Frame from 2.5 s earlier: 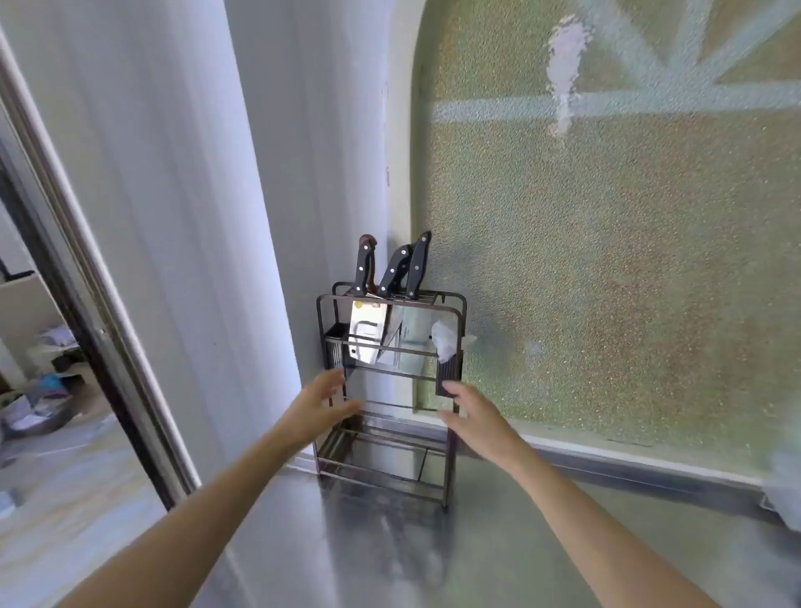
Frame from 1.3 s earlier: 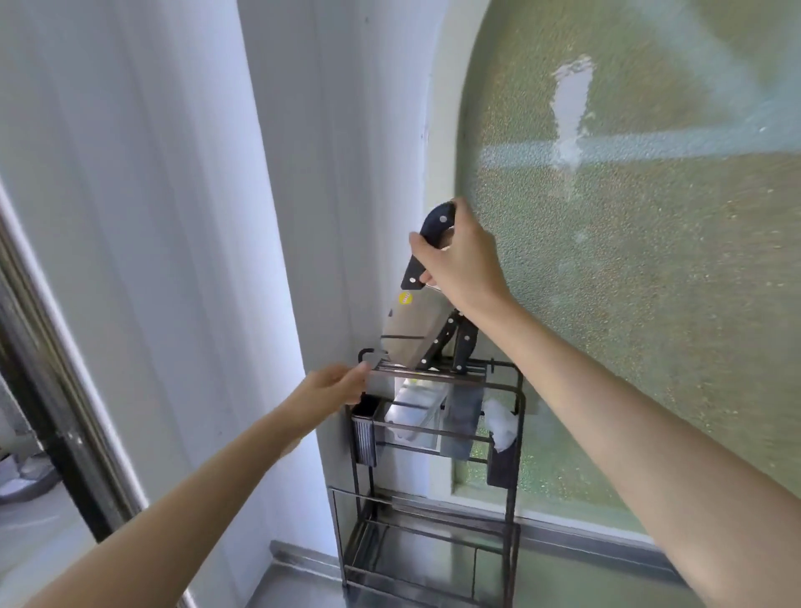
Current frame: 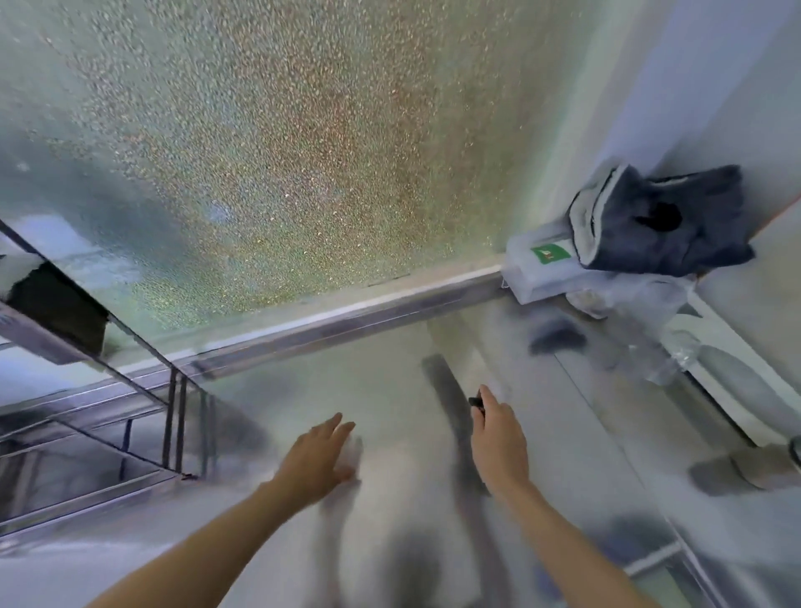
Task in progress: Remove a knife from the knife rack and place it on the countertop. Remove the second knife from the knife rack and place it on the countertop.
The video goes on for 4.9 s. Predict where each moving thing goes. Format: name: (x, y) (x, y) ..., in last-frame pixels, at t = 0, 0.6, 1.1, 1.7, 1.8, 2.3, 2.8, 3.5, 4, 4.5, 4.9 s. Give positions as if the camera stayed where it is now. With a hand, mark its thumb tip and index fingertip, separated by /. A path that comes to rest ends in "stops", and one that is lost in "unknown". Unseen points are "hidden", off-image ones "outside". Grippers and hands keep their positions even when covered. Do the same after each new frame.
black-handled cleaver with shiny blade: (473, 380) (561, 410) (559, 422) stops
narrow black-handled cleaver: outside outside outside outside outside outside outside outside (467, 381) (531, 465) (522, 447)
left hand: (356, 466)/(353, 417) (441, 479)/(434, 409) (439, 474)/(431, 410) (144, 427)/(142, 364) outside outside outside outside (450, 367)/(449, 366) (452, 520)/(450, 445) (452, 516)/(446, 443)
right hand: (478, 403)/(484, 382) (564, 434)/(569, 415) (566, 444)/(570, 420) (273, 340)/(276, 310) (113, 305)/(116, 265) outside unknown

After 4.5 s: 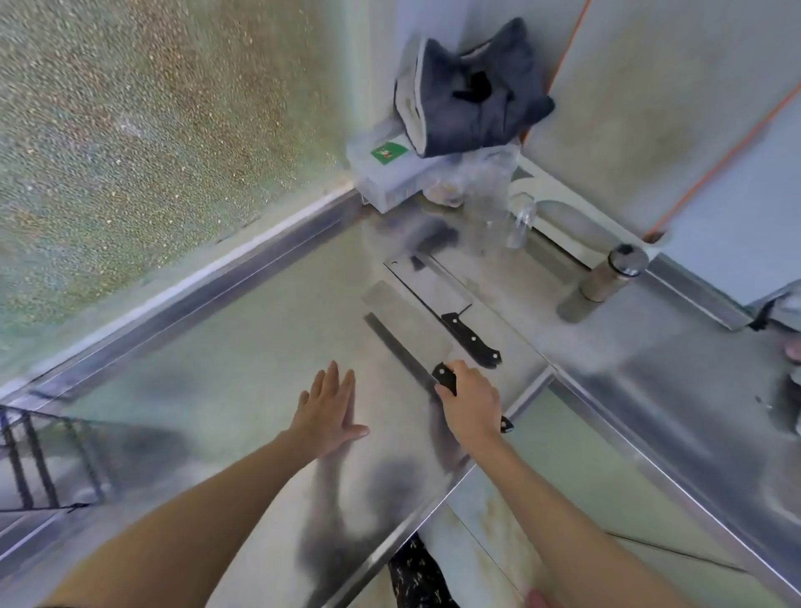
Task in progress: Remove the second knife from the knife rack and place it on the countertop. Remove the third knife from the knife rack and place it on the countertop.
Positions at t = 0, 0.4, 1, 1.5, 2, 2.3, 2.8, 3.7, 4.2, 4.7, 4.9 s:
narrow black-handled cleaver: (429, 353) (420, 342) (413, 339) hidden hidden hidden hidden hidden (417, 344) stops
black-handled cleaver with yellow sticker: outside outside outside outside outside outside hidden (110, 257) (372, 355) (380, 373) (379, 373)
left hand: (369, 426)/(350, 365) (370, 424)/(348, 365) (369, 420)/(347, 366) (183, 377)/(157, 331) unknown
right hand: (441, 379)/(448, 365) (432, 365)/(438, 352) (423, 365)/(435, 351) (247, 316)/(251, 279) outside unknown

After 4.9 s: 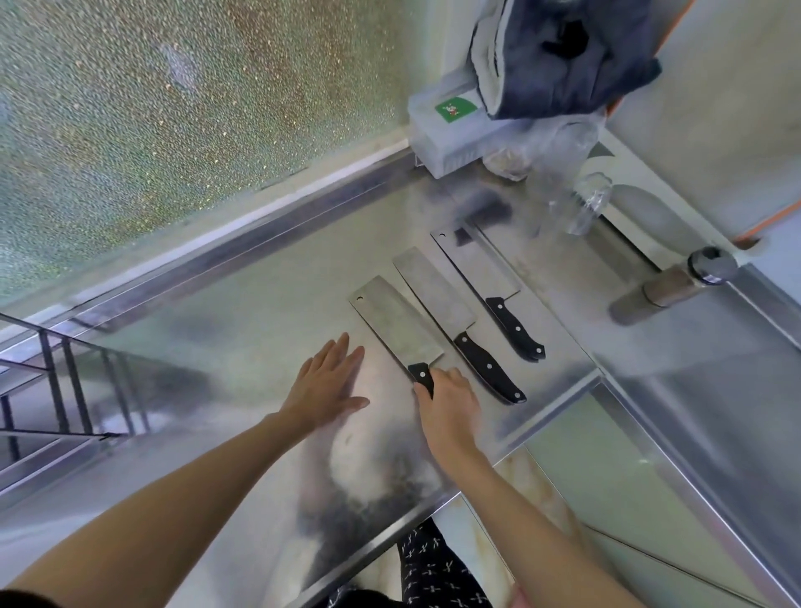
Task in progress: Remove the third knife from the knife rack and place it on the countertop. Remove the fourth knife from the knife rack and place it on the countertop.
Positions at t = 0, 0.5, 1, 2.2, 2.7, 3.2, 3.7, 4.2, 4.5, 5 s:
brown-handled cleaver: hidden hidden hidden hidden hidden hidden hidden (324, 363) (350, 410) (354, 400)
left hand: (377, 395)/(357, 342) (371, 395)/(359, 342) (308, 364)/(293, 317) outside unknown
right hand: (419, 378)/(430, 373) (414, 384)/(427, 373) (361, 346)/(376, 321) unknown

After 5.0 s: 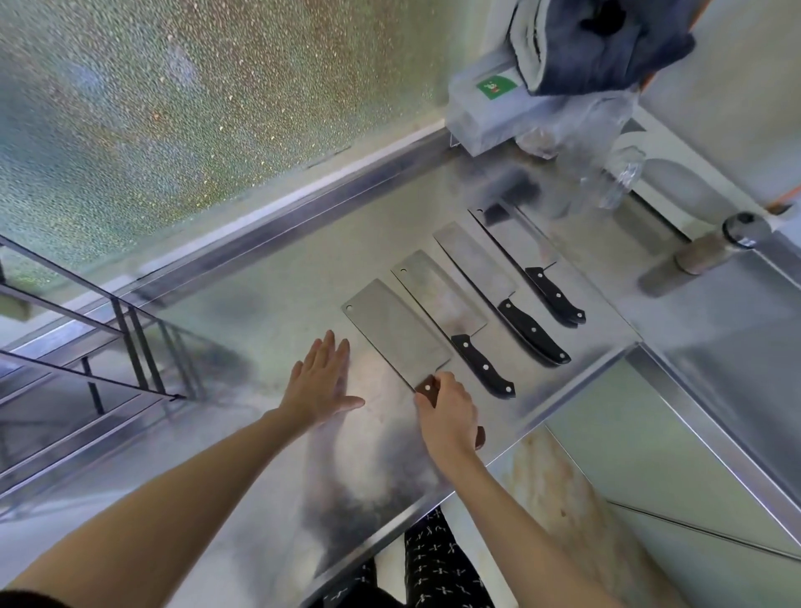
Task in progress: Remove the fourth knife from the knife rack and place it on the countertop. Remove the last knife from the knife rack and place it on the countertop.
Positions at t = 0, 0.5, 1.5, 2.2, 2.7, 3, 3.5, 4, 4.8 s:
cleaver with curved black handle: outside outside outside outside hidden hidden (161, 333) (324, 412) (362, 419)
left hand: (363, 395)/(342, 334) (364, 396)/(343, 334) outside outside unknown
right hand: (420, 390)/(435, 378) (422, 388)/(434, 385) outside unknown

